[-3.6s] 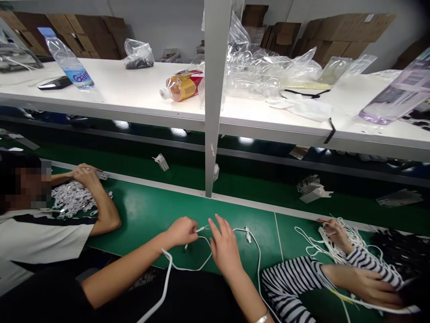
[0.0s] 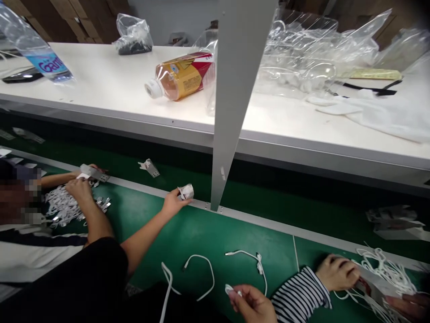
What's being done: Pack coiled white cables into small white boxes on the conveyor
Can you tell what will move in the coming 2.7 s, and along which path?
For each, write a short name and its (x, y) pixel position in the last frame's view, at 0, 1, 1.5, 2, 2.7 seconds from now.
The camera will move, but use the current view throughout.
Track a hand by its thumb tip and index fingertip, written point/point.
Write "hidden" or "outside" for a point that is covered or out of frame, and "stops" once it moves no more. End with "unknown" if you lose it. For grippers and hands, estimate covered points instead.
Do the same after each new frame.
small white box: (186, 192) outside outside outside (295, 190)
left hand: (192, 200)/(186, 191) outside/(232, 314) outside (254, 322)/(267, 300) (378, 285)/(386, 285)
right hand: (228, 289)/(227, 291) outside/(233, 317) (265, 321)/(252, 299) (271, 306)/(271, 278) (400, 313)/(386, 297)

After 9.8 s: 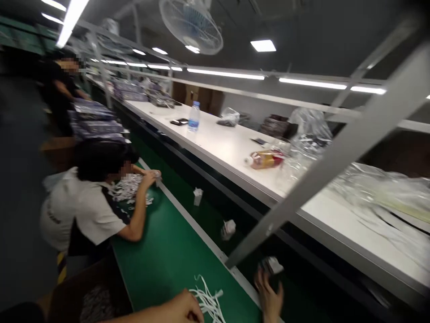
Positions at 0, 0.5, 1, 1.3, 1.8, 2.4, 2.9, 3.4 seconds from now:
small white box: (228, 230) (236, 228) (219, 246) (218, 290) outside outside outside outside
coiled white cable: hidden hidden (225, 317) (214, 304) hidden hidden hidden hidden
left hand: outside (236, 240)/(230, 222) (213, 262)/(217, 243) (205, 301)/(217, 275) outside/(225, 307) outside/(222, 316) outside/(224, 312) outside/(225, 299)

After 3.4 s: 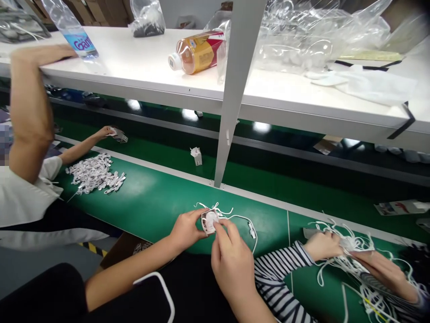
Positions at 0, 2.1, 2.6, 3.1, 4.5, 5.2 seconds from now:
small white box: (210, 222) (204, 146) hidden hidden hidden (235, 156)
left hand: (210, 229)/(210, 210) (203, 150)/(201, 151) unknown
right hand: (218, 236)/(211, 222) (230, 212)/(226, 210) (226, 212)/(226, 211) (228, 211)/(227, 211) (233, 239)/(233, 233) (230, 233)/(231, 231)

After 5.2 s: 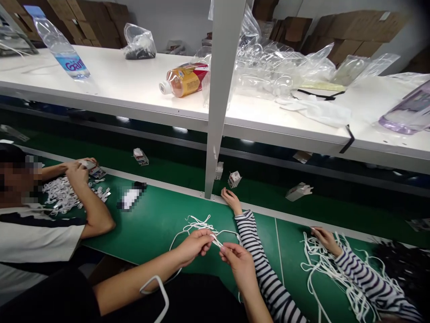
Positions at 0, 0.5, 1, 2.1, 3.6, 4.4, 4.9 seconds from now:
small white box: (234, 179) (234, 179) (234, 179) (225, 240) (223, 273) (220, 269) (243, 180)
coiled white cable: (217, 241) (223, 234) (258, 207) (220, 254) hidden hidden hidden
left hand: (217, 238)/(215, 241) (217, 231)/(219, 229) (235, 189)/(231, 183) (226, 241)/(230, 223) (222, 267)/(225, 249) (222, 266)/(230, 249) (274, 200)/(270, 195)

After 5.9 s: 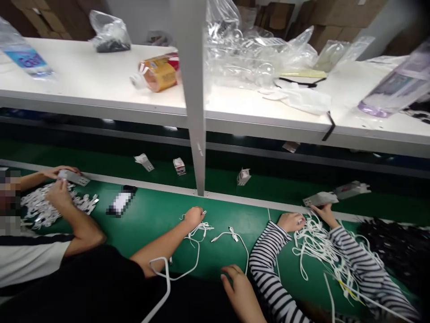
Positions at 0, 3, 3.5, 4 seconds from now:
small white box: (144, 162) hidden (173, 194) (181, 234)

